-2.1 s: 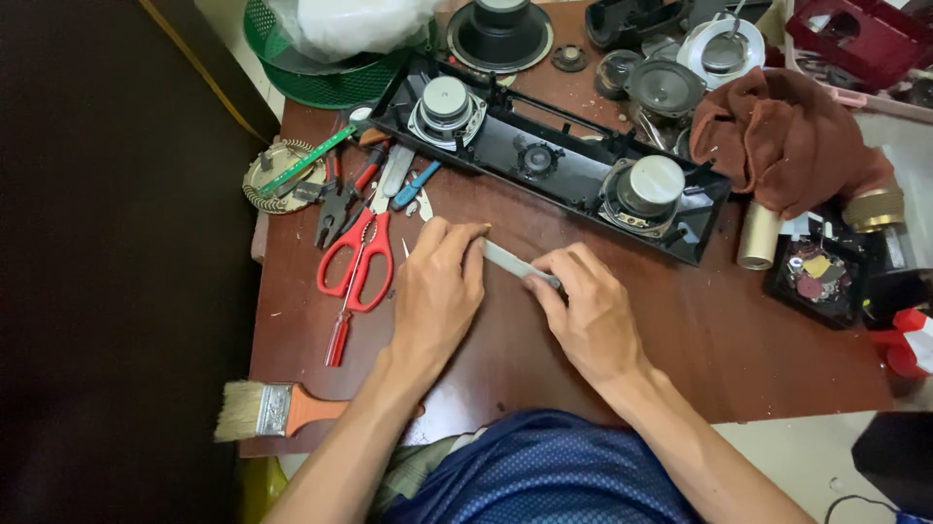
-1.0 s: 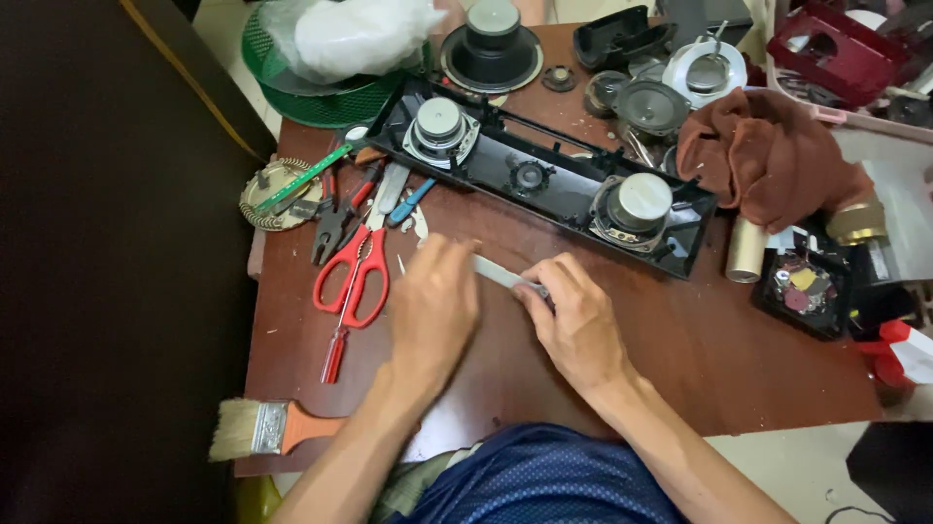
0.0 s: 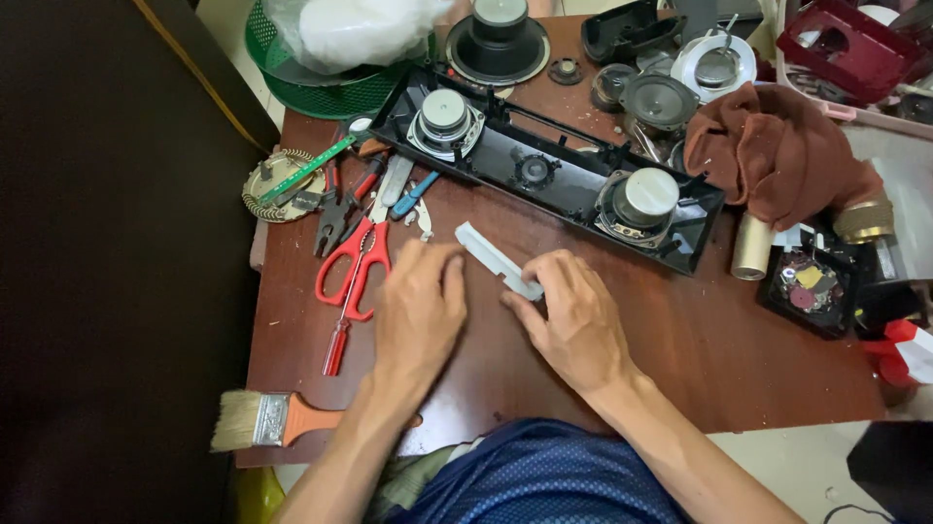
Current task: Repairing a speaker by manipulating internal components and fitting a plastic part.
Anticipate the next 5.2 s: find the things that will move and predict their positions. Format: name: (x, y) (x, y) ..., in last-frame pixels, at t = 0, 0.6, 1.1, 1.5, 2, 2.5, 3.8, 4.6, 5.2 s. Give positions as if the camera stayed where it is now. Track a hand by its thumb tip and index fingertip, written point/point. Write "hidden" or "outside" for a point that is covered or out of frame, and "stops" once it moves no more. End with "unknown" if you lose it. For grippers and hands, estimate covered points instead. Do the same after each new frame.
orange-handled paintbrush: (294, 418) (294, 418) (294, 418) (294, 418) (294, 418) (265, 450) (291, 444) (313, 445) (305, 278)
small scrap of sandpaper: hidden hidden hidden hidden (464, 222) hidden (423, 266) (430, 288) (460, 273)
slim metal tweezers: (410, 272) (410, 272) (410, 272) (410, 272) (410, 272) (400, 239) (410, 262) stops
left hand: (455, 260)/(462, 253) (488, 272)/(495, 272) (476, 256)/(486, 246) (476, 254)/(481, 252) (455, 238)/(464, 232) (461, 252)/(466, 246) (424, 277)/(424, 272) (429, 308)/(428, 299) (425, 201)/(423, 197)
right hand: (509, 296)/(526, 284) (514, 292)/(517, 271) (512, 290)/(515, 273) (510, 289)/(516, 273) (513, 290)/(519, 270) (519, 288)/(528, 273) (519, 297)/(505, 269) stops

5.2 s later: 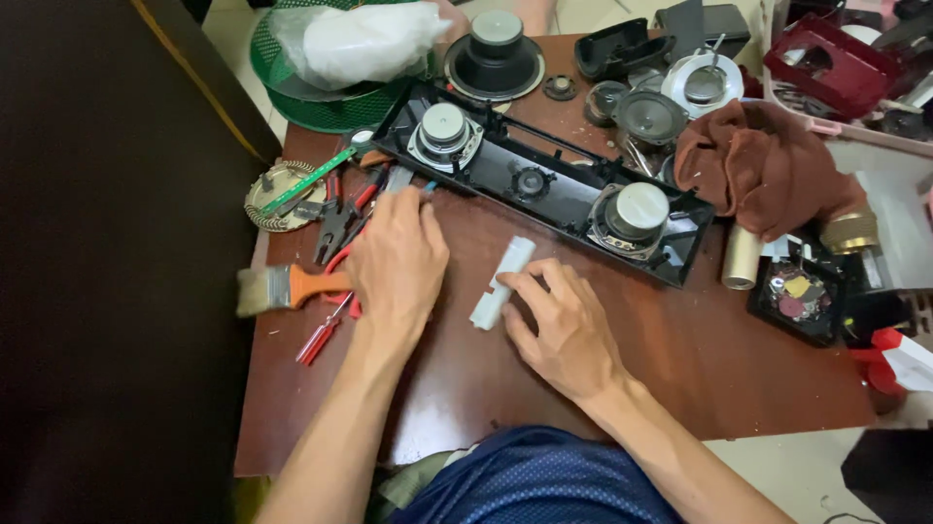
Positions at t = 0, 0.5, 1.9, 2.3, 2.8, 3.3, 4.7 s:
white notched plastic strip: (501, 282) (511, 285) (517, 285) (515, 283) (514, 282) (517, 279) (521, 278)
small scrap of sandpaper: (458, 282) (483, 269) hidden hidden hidden (486, 246) (499, 264)
left hand: (425, 212)/(422, 208) (478, 287)/(485, 279) (474, 272)/(486, 263) (495, 285)/(508, 275) (497, 291)/(511, 284) (484, 261)/(491, 251) (490, 278)/(498, 275)
right hand: (509, 309)/(501, 281) (516, 303)/(526, 292) (518, 306)/(523, 291) (516, 304)/(528, 291) (517, 303)/(526, 290) (525, 295)/(531, 285) (528, 300)/(545, 291)

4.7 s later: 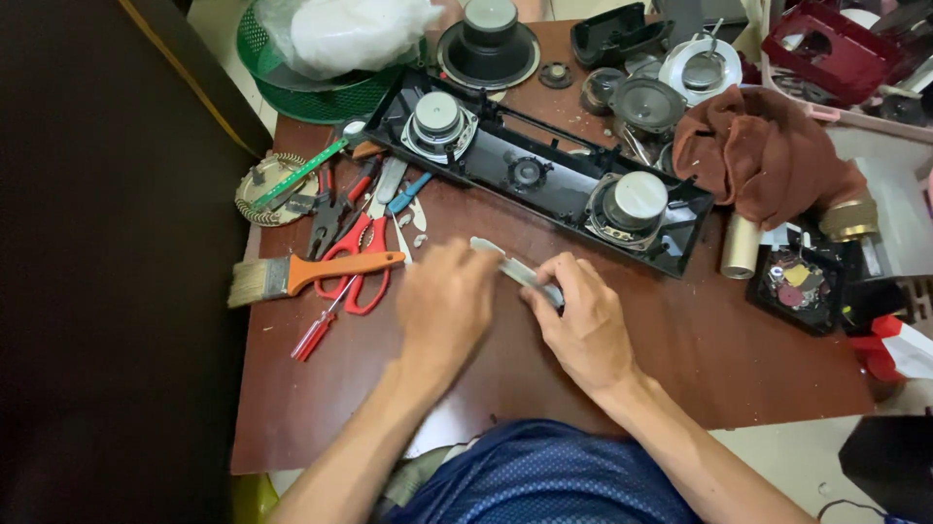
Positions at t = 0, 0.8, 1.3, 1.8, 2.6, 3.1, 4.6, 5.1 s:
small scrap of sandpaper: (496, 256) (483, 235) hidden hidden hidden hidden hidden hidden
left hand: (486, 271)/(494, 267) (476, 243)/(481, 237) (484, 274)/(489, 272) (473, 267)/(473, 269) (475, 265)/(476, 263) (510, 291)/(510, 292) (465, 246)/(469, 245) (461, 251)/(467, 244)
right hand: (525, 292)/(542, 283) (533, 284)/(538, 254) (514, 294)/(516, 287) (515, 293)/(522, 292) (508, 292)/(533, 260) (517, 299)/(538, 279) (515, 297)/(531, 271) (528, 288)/(534, 279)

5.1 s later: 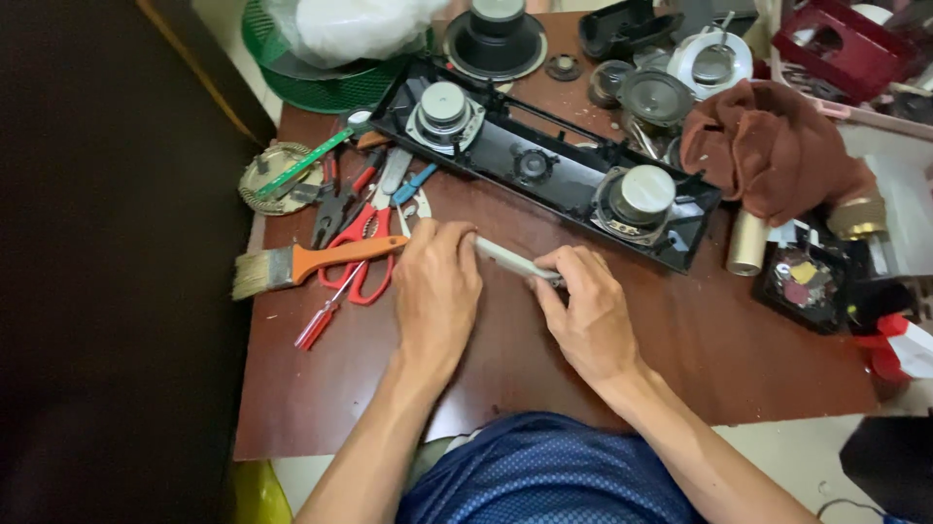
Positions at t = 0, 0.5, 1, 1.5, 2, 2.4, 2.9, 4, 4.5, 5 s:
white notched plastic strip: (515, 261) (520, 258) (524, 252) (528, 229) (512, 242) (473, 240) (461, 256) (519, 243) (535, 232) (562, 213)
black speaker housing with drivers: (536, 164) (536, 164) (536, 164) (536, 164) (536, 164) (536, 164) (543, 182) (549, 251) stops
small scrap of sandpaper: hidden hidden hidden (458, 240) (497, 205) (497, 205) hidden hidden hidden hidden
left hand: (466, 242)/(473, 235) (506, 257)/(513, 252) (516, 268)/(524, 266) (477, 235)/(480, 226) (493, 236)/(483, 220) (452, 234)/(451, 228) (439, 256)/(434, 232) (493, 255)/(480, 227) (509, 243)/(511, 229) (517, 240)/(524, 196)
right hand: (533, 281)/(539, 271) (533, 277)/(542, 262) (539, 277)/(549, 259) (551, 262)/(556, 244) (559, 269)/(553, 253) (543, 251)/(547, 220) (551, 241)/(540, 231) (586, 267)/(574, 248) (591, 254)/(591, 245) (623, 215)/(617, 207)

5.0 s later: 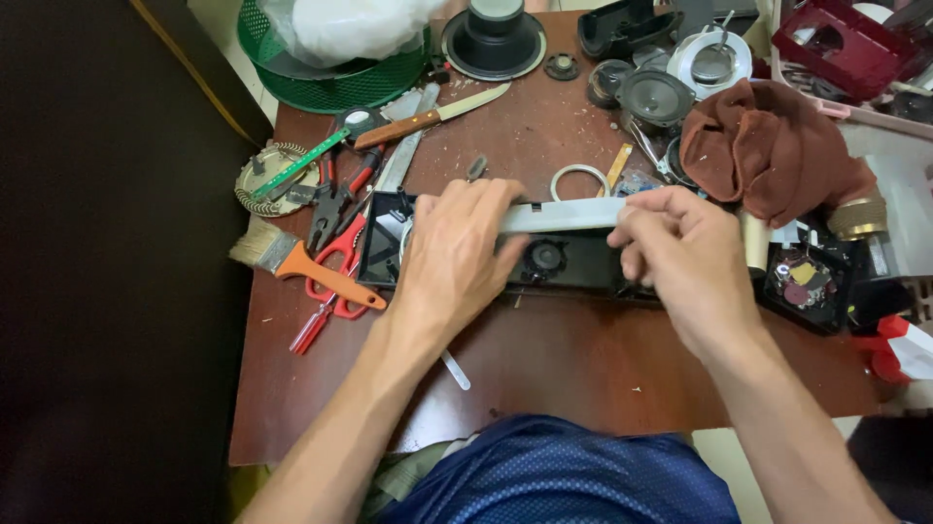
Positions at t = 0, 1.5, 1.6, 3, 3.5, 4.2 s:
left hand: (516, 242)/(523, 198) (518, 191)/(525, 186) (519, 194)/(526, 188) (499, 198)/(509, 180) (490, 191)/(508, 177) (507, 201)/(515, 186)
right hand: (623, 217)/(618, 209) (607, 211)/(607, 201) (608, 211)/(608, 202) (604, 206)/(607, 205) (610, 209)/(608, 200) (608, 205)/(601, 191)

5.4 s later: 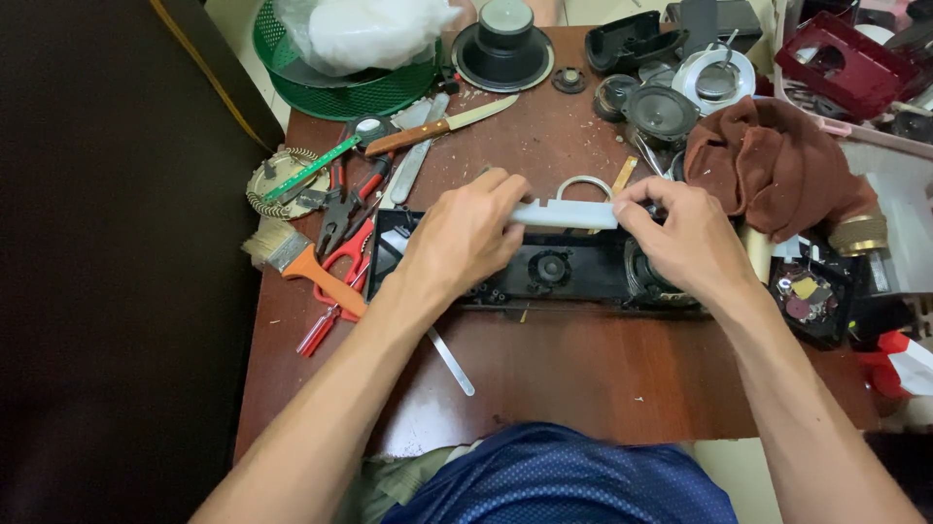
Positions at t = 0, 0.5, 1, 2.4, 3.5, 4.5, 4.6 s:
left hand: (514, 228)/(515, 206) (520, 202)/(526, 199) (519, 221)/(527, 208) (491, 191)/(515, 207) (505, 220)/(513, 209) (503, 212)/(516, 208) (490, 197)/(516, 199)
right hand: (619, 212)/(612, 206) (615, 213)/(604, 197) (608, 225)/(604, 211) (611, 221)/(609, 213) (655, 206)/(632, 197) (648, 212)/(624, 200) (644, 213)/(621, 197)

